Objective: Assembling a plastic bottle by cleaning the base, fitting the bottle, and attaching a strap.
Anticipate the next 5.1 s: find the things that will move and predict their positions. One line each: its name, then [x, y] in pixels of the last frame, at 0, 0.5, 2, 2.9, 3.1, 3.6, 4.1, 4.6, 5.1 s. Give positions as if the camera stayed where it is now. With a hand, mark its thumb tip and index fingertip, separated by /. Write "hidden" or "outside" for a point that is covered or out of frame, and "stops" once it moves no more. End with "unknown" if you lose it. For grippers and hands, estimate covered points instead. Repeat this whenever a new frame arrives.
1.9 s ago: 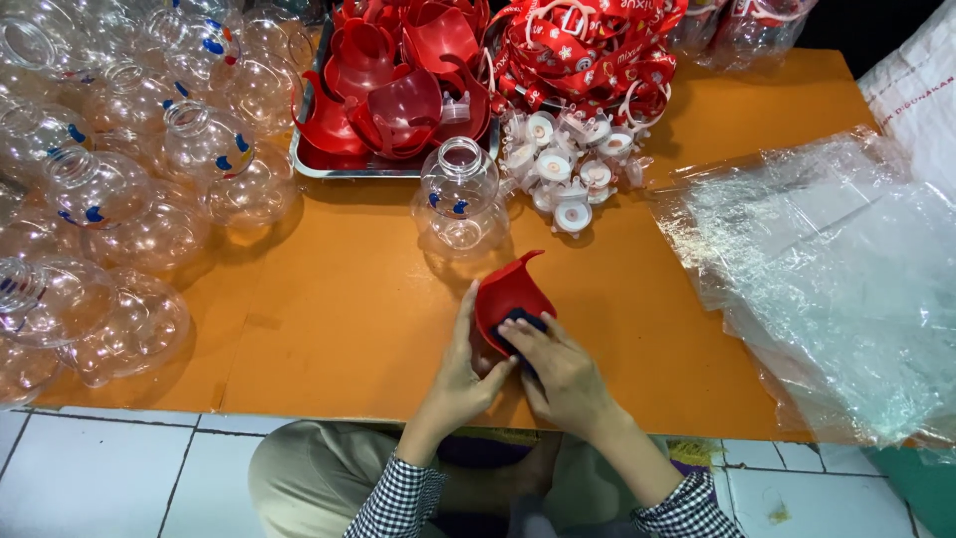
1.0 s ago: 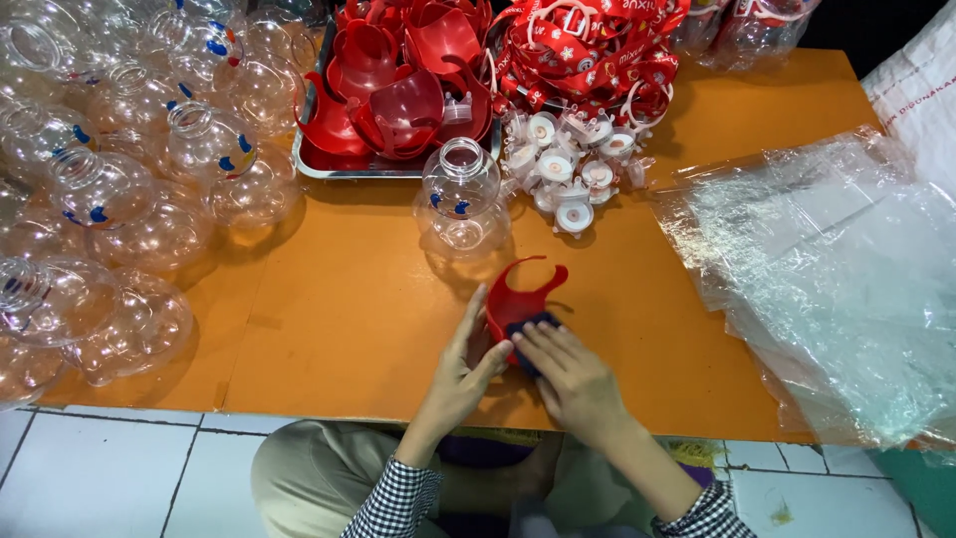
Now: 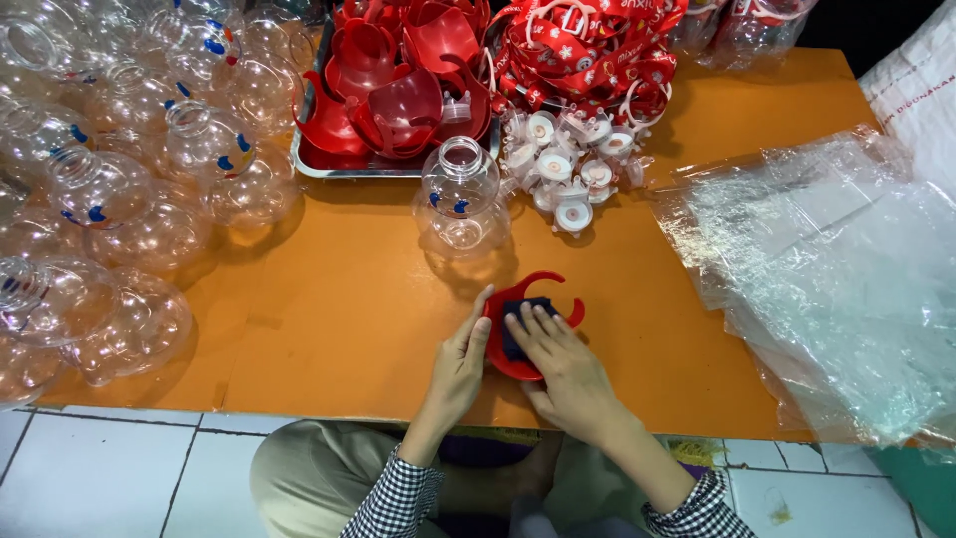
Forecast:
red plastic cape-shaped bottle holder: [524, 326] [527, 328] [510, 328] [507, 321] [499, 322] [504, 338] [512, 349] [514, 342] [505, 328]
dark blue cloth: [524, 324] [535, 337] [518, 335] [502, 325] [517, 306] [513, 321] [520, 368] [535, 352] [520, 328]
left hand: [484, 322]/[489, 289] [490, 321]/[494, 288] [536, 368]/[493, 283] [520, 355]/[483, 286] [501, 335]/[477, 274] [470, 312]/[483, 278] [474, 315]/[489, 307] [468, 318]/[475, 282] [540, 388]/[490, 286]
right hand: [527, 380]/[510, 319] [526, 376]/[517, 339] [532, 399]/[508, 344] [493, 412]/[493, 338] [477, 418]/[496, 316] [514, 390]/[491, 333] [533, 417]/[502, 382] [525, 386]/[511, 363] [506, 402]/[502, 333]

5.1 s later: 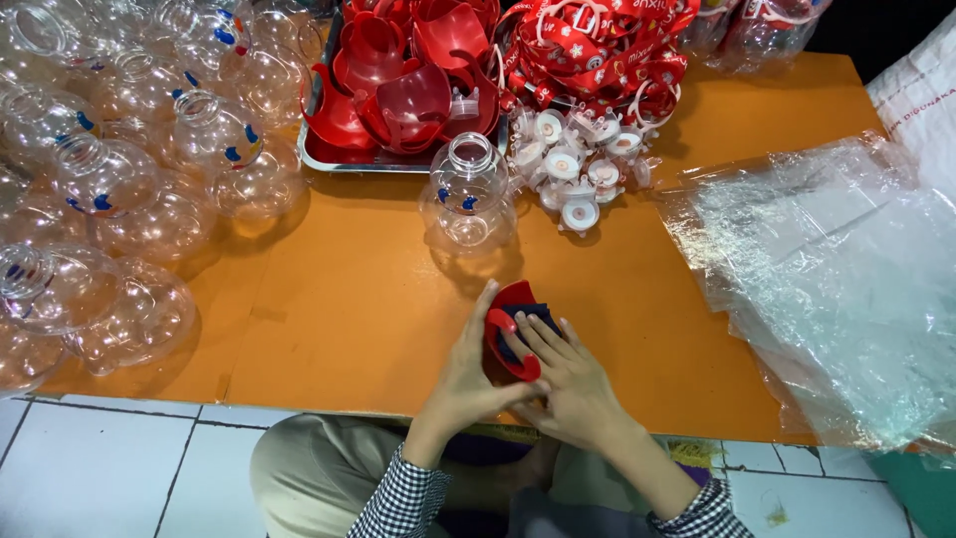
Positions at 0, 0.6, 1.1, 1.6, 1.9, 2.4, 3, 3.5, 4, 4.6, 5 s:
red plastic cape-shaped bottle holder: [511, 326] [503, 327] [497, 344] [509, 345] [512, 339] [517, 336] [510, 341] [586, 235] [629, 207] [517, 179] [512, 199]
dark blue cloth: [526, 326] [517, 319] [527, 307] [545, 319] [559, 366] [638, 232] [624, 241] stops
clear snowman-shaped bottle: [469, 197] [469, 197] [469, 197] [469, 197] [469, 197] [469, 197] [469, 197] [469, 197] [499, 239] [516, 266] [515, 265]
left hand: [545, 387]/[496, 284] [527, 369]/[476, 276] [520, 367]/[489, 283] [525, 375]/[496, 289] [527, 377]/[501, 291] [528, 373]/[490, 289] [489, 332]/[497, 279] [487, 246]/[424, 153] [511, 288]/[466, 195] [513, 317]/[471, 207] [518, 325]/[478, 198]
right hand: [508, 400]/[507, 331] [496, 414]/[492, 342] [501, 399]/[481, 324] [516, 395]/[502, 343] [551, 399]/[523, 387] [619, 253]/[617, 230] [496, 310]/[488, 288] [618, 241]/[638, 215] [659, 229]/[685, 207] [561, 172]/[541, 152] [541, 192]/[521, 180]

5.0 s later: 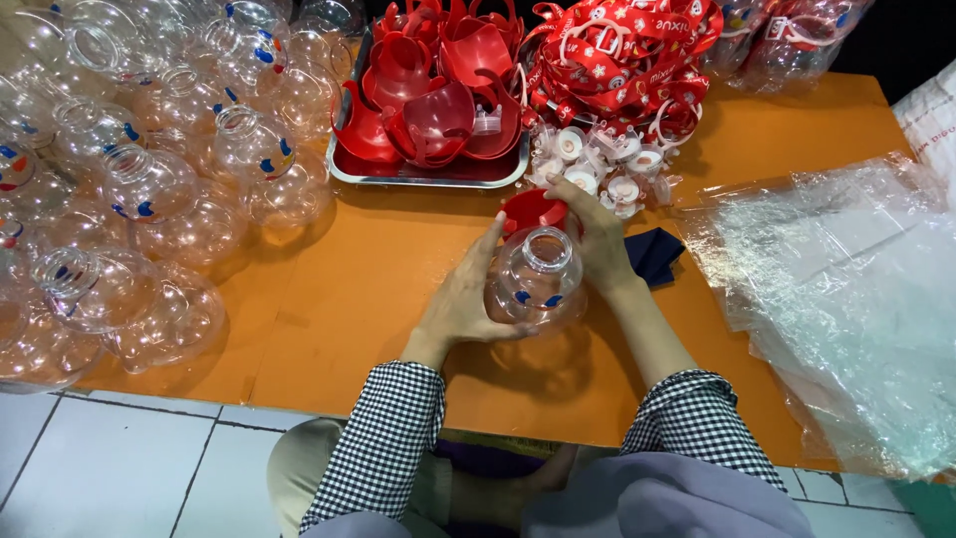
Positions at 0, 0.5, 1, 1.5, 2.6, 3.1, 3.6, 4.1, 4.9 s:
red plastic cape-shaped bottle holder: [533, 214] [523, 223] [515, 223] [522, 225] [524, 216] stops
clear snowman-shaped bottle: [536, 279] [535, 283] [522, 276] [532, 280] [533, 268] stops
left hand: [537, 338]/[501, 213] [537, 349]/[510, 216] [528, 330]/[501, 232] [542, 338]/[517, 238] [545, 317]/[510, 242] [544, 306]/[507, 244] [549, 306]/[509, 251] [550, 301]/[511, 249] [549, 298]/[508, 237]
right hand: [562, 207]/[543, 195] [537, 211]/[545, 223] [535, 216]/[524, 214] [545, 227]/[537, 198] [545, 224]/[544, 191] [556, 232]/[548, 197] [565, 236]/[551, 199] [567, 236]/[553, 205] [572, 237]/[564, 211]

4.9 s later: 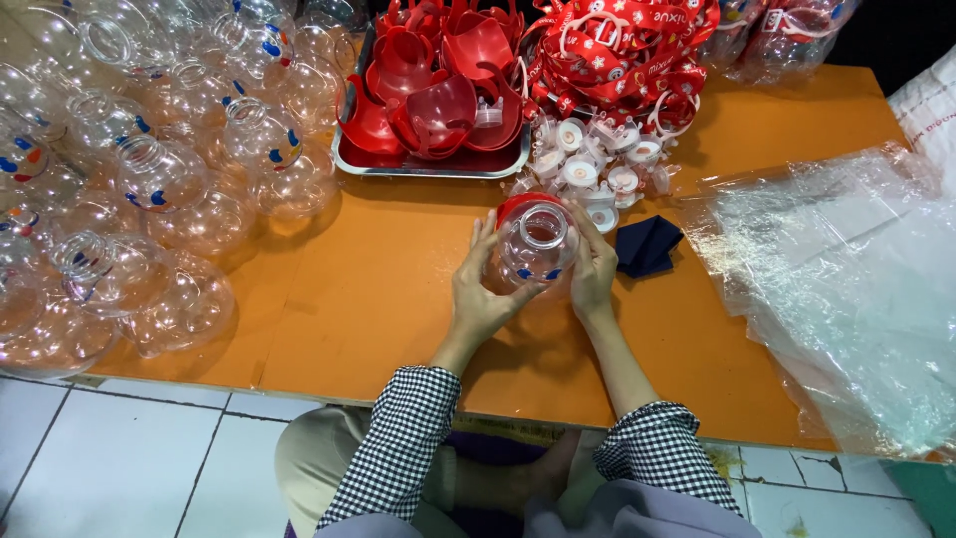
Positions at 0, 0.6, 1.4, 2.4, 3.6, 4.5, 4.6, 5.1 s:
red plastic cape-shaped bottle holder: [529, 208] [533, 209] [535, 212] [533, 246] stops
white crown-shaped bottle cap: [600, 217] [600, 217] [600, 217] [600, 217] [600, 220] [613, 192] [591, 180] [541, 199]
left hand: [549, 286]/[509, 227] [550, 285]/[510, 226] [550, 283]/[514, 236] [546, 277]/[494, 226] [556, 293]/[497, 217] [559, 304]/[503, 217] stops
right hand: [572, 227]/[563, 201] [566, 226]/[561, 201] [573, 231]/[567, 205] [593, 236]/[569, 212] [579, 232]/[624, 194] [599, 206]/[617, 169] [574, 204]/[582, 159] [525, 216]/[519, 182]

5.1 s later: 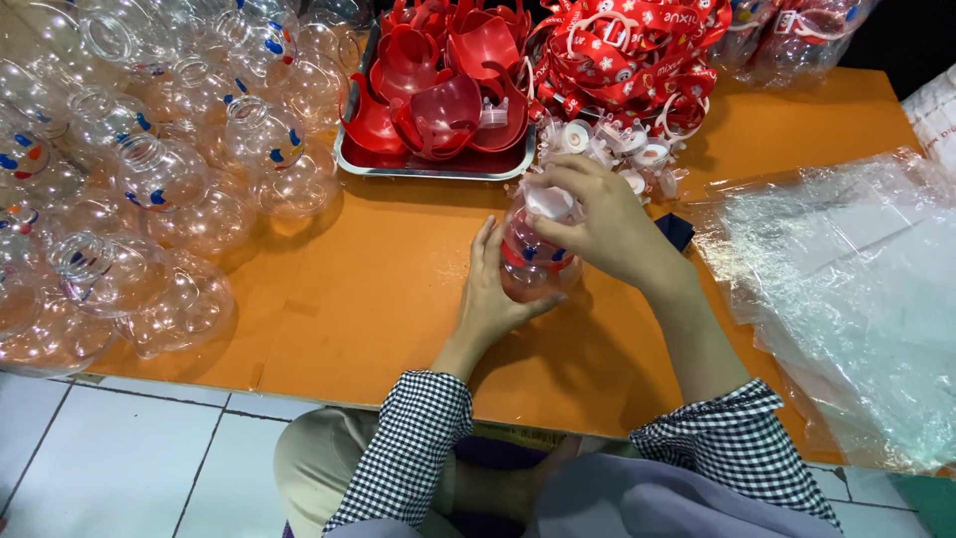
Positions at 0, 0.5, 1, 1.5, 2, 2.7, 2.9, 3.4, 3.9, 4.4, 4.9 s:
white crown-shaped bottle cap: [550, 200] [548, 200] [553, 204] [551, 200] [547, 203] [540, 201] [549, 202] [549, 199] [549, 200] [544, 192] [573, 200]
right hand: [532, 218]/[527, 183] [515, 214]/[561, 185] [547, 239]/[555, 138] [525, 217]/[558, 168] [526, 228]/[527, 170] [514, 200]/[537, 171] [516, 215]/[518, 174] [521, 209]/[522, 184] [510, 226]/[518, 172] [535, 217]/[531, 181] [566, 230]/[581, 175]

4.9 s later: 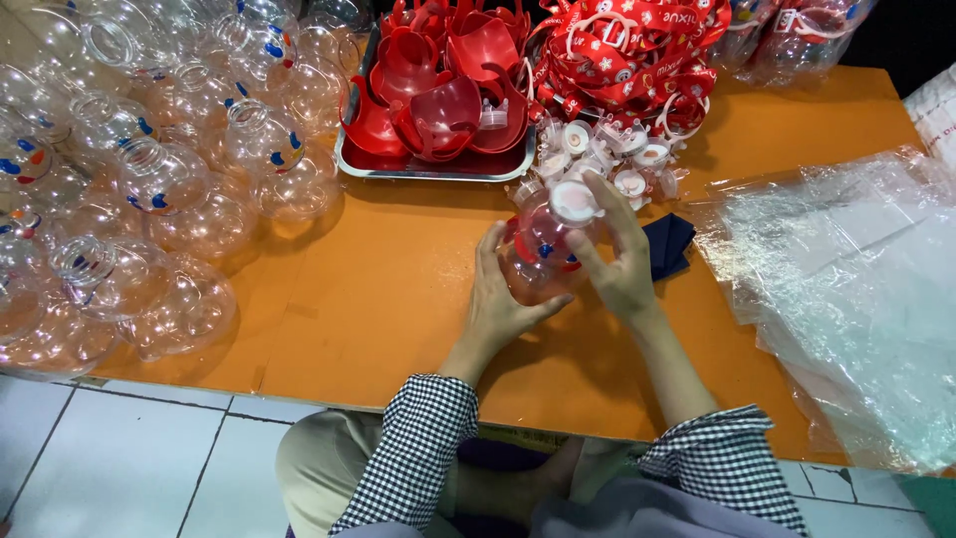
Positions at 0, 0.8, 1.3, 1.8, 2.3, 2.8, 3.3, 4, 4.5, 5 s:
red plastic cape-shaped bottle holder: [542, 247] [483, 208] [442, 203] stops
clear snowman-shaped bottle: [548, 245] [485, 202] [445, 199] stops
white crown-shaped bottle cap: [574, 202] [484, 156] [439, 154] stops
red patterned strap with ring: hidden hidden hidden hidden hidden [617, 83] [598, 76] [579, 206] [603, 216] [615, 241]
left hand: [570, 303]/[504, 223] [509, 254]/[446, 196] [475, 249]/[402, 196] [555, 275]/[559, 239] [575, 235]/[555, 197] [578, 239]/[559, 201] [577, 234]/[556, 197] [561, 239]/[561, 212] [598, 278]/[610, 266] [589, 265]/[582, 211]
right hand: [567, 231]/[582, 177] [556, 259]/[563, 227] [567, 254]/[573, 229] [604, 193]/[620, 168] [619, 108]/[628, 57] [607, 111]/[613, 117] [567, 122]/[566, 96] [559, 282]/[559, 263] [613, 234]/[624, 209] [652, 258]/[640, 233]

